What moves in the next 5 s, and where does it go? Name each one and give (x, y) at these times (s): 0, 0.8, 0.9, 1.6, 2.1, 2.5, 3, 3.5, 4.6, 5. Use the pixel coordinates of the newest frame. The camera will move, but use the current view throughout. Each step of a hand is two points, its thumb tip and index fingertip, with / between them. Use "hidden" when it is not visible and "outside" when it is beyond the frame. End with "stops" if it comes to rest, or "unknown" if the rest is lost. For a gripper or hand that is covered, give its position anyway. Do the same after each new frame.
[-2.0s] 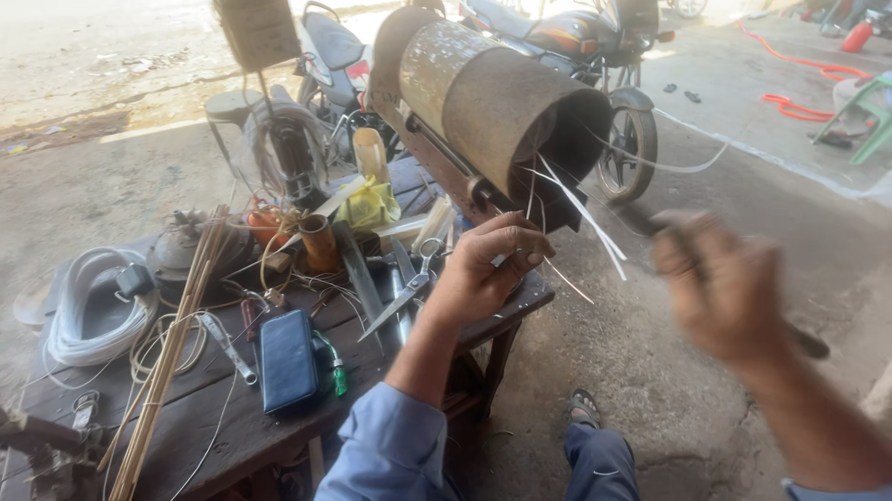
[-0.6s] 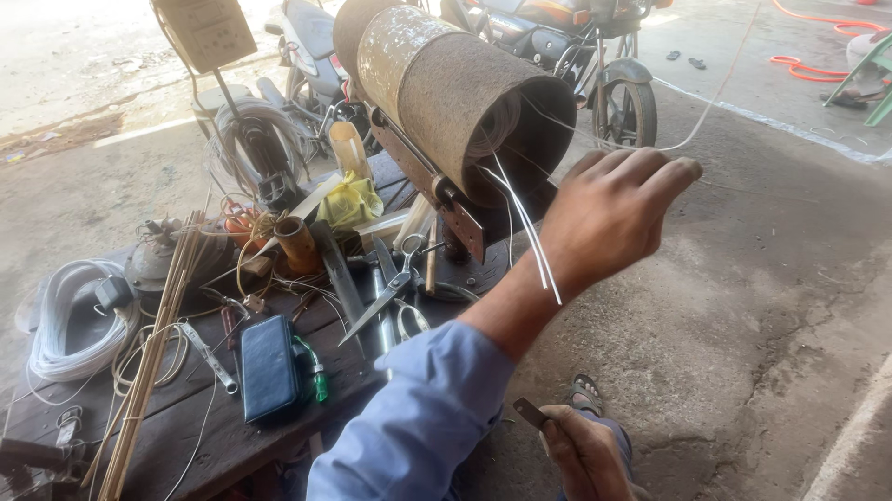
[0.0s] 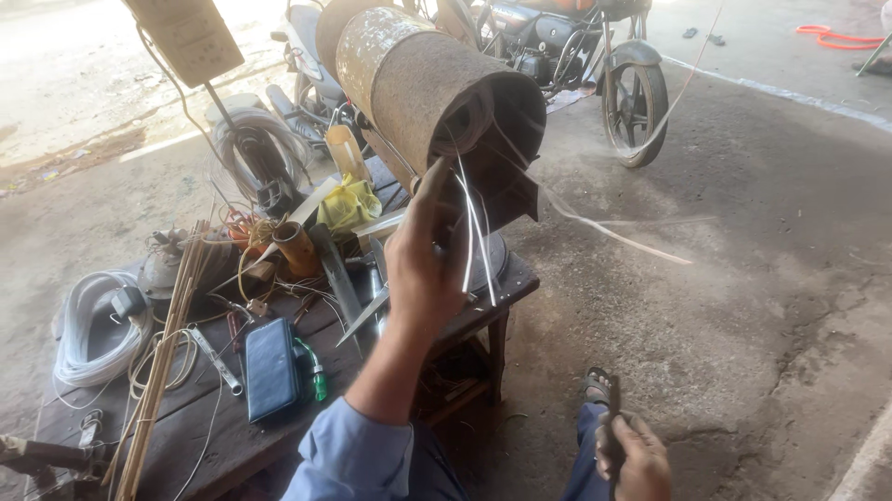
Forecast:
long flat knife with dark handle: (615, 431) (600, 376) (603, 353) (546, 287) (550, 302) (624, 307) (655, 241) (536, 304) (564, 306) (532, 273)
white motor lead wire with copper tip: (470, 230) (496, 276) (495, 279) (486, 287) (496, 289) (480, 281) (496, 288) (509, 276) (500, 255) (517, 264)
left hand: (464, 219)/(447, 173) (489, 261)/(499, 255) (488, 267)/(496, 258) (484, 293)/(493, 272) (492, 288)/(500, 272) (488, 283)/(491, 277) (495, 285)/(500, 281) (503, 278)/(507, 269) (490, 256)/(491, 263) (494, 268)/(501, 262)
right hand: (617, 414)/(601, 415) (597, 383)/(587, 385) (590, 354)/(585, 349) (489, 298)/(518, 285) (505, 320)/(533, 313) (554, 334)/(594, 308) (530, 289)/(566, 293) (518, 321)/(523, 320) (553, 321)/(558, 283) (529, 289)/(533, 264)

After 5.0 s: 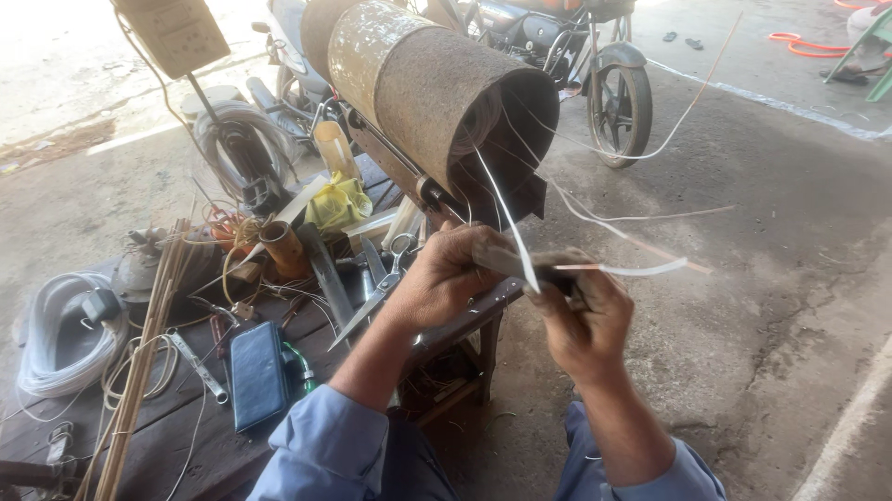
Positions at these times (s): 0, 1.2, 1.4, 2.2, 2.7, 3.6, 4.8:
long flat knife with dark handle: (546, 276) (644, 357) (587, 346) (654, 346) (653, 221) (641, 313) (566, 319)
white motor lead wire with copper tip: (537, 267) (522, 272) (518, 280) (509, 295) (506, 291) (504, 291) (504, 277)
left hand: (507, 271)/(514, 265) (508, 271)/(512, 268) (508, 275)/(512, 272) (499, 288)/(503, 281) (498, 288)/(506, 281) (492, 288)/(502, 280) (504, 277)/(500, 264)
right hand: (544, 292)/(547, 267) (657, 349)/(652, 333) (605, 347)/(601, 319) (613, 355)/(636, 323) (519, 289)/(555, 289) (542, 349)/(570, 330) (548, 321)/(552, 284)

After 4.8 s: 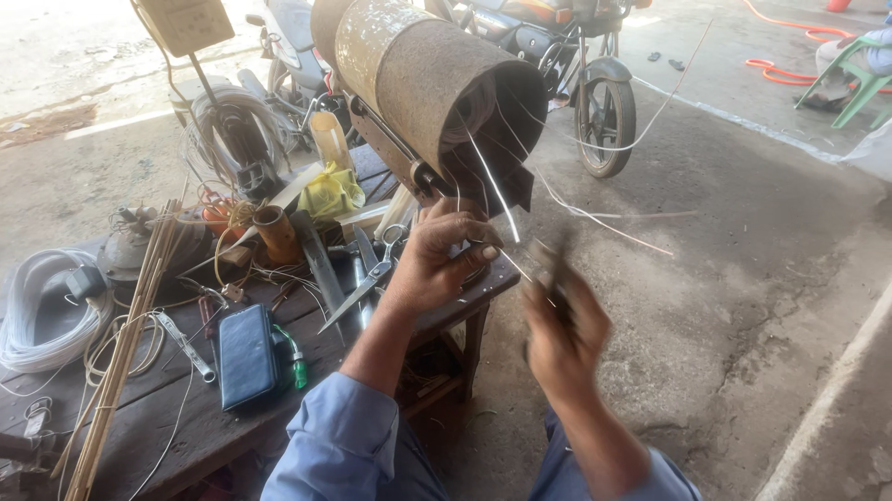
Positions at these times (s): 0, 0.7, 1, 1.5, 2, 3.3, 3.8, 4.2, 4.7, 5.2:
long flat knife with dark handle: (555, 289) (531, 232) (519, 222) (521, 228) (611, 346) (563, 315) (518, 278) (593, 344) (522, 231) (575, 243)
white motor lead wire with copper tip: (499, 250) (493, 214) (493, 215) (496, 218) (478, 219) (493, 252) (495, 268) (454, 238) (459, 226) (460, 235)
left hand: (499, 250)/(495, 238) (480, 221)/(490, 217) (481, 222)/(493, 216) (477, 227)/(488, 222) (466, 222)/(471, 226) (480, 253)/(483, 242) (483, 265)/(487, 250) (440, 246)/(445, 237) (439, 235)/(447, 234) (448, 238)/(454, 238)
right hand: (538, 291)/(543, 257) (510, 250)/(517, 216) (496, 234)/(502, 215) (494, 242)/(499, 222) (602, 353)/(592, 323) (572, 308)/(561, 287) (507, 282)/(512, 252) (592, 337)/(590, 310) (469, 265)/(469, 230) (600, 246)/(588, 240)

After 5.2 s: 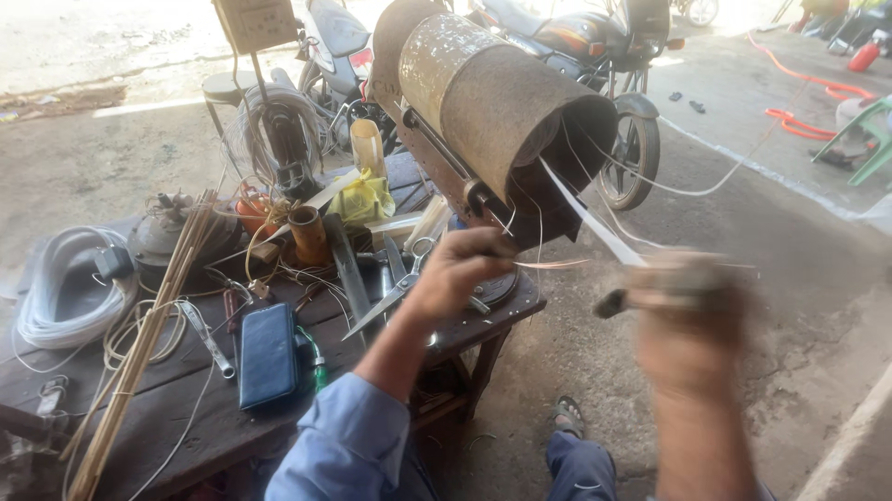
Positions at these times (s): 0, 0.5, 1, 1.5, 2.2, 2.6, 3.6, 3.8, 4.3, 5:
long flat knife with dark handle: (662, 289) (568, 284) (626, 349) (641, 362) (636, 376) (603, 385) (638, 441) (658, 428) (677, 428) (649, 287)
white motor lead wire with copper tip: (519, 263) (526, 262) (541, 274) (545, 278) (513, 254) (513, 254) (526, 297) (523, 306) (530, 303) (530, 303)
white motor lead wire with copper tip: (585, 216) (585, 216) (585, 216) (585, 216) (585, 216) (585, 216) (585, 216) (585, 216) (597, 215) (606, 284)
left hand: (506, 264)/(511, 265) (509, 263)/(518, 263) (532, 276)/(531, 272) (541, 283)/(539, 277) (473, 262)/(479, 257) (470, 259)/(480, 255) (517, 294)/(529, 287) (510, 301)/(527, 295) (549, 222)/(569, 192) (579, 273)/(588, 255)
right hand: (692, 296)/(678, 288) (532, 296)/(535, 266) (613, 338)/(620, 307) (637, 345)/(630, 336) (631, 381)/(635, 353) (607, 387)/(604, 363) (589, 435)/(603, 408) (628, 429)/(647, 394) (679, 429)/(683, 398) (570, 284)/(615, 235)

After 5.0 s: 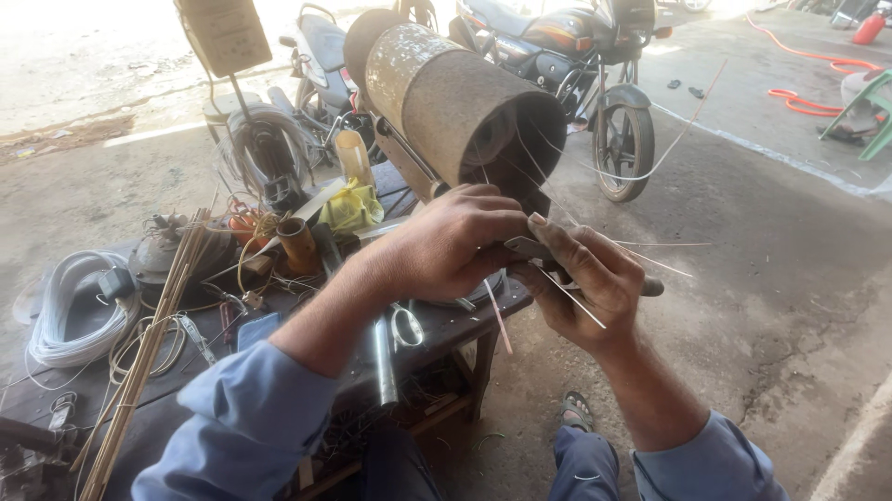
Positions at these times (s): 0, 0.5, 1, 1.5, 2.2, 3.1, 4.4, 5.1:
long flat knife with dark handle: (578, 267) (600, 287) (587, 261) (633, 355) (539, 265) (523, 403) (568, 298) (750, 310)
white motor lead wire with copper tip: (537, 267) (524, 257) (503, 259) (502, 249) (544, 249) (522, 219) (528, 229) (518, 247)
left hand: (522, 260)/(529, 242) (519, 254)/(521, 245) (494, 253)/(497, 248) (505, 246)/(506, 243) (517, 244)/(527, 229) (515, 220)/(514, 221) (516, 235)/(520, 224) (507, 254)/(511, 246)
right hand: (513, 270)/(540, 221) (518, 305)/(527, 264) (505, 276)/(507, 238) (560, 331)/(571, 292) (539, 252)/(548, 216) (515, 374)/(537, 319) (541, 307)/(559, 267) (794, 303)/(764, 296)

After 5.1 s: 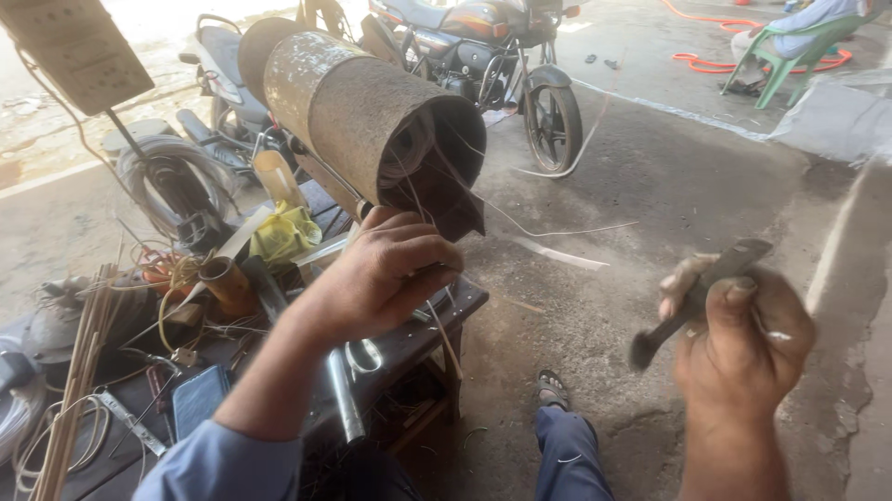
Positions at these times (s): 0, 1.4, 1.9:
long flat knife with dark handle: (697, 299) (693, 307) (616, 184)
right hand: (736, 287)/(707, 282) (563, 387)/(593, 350) (487, 271)/(495, 276)

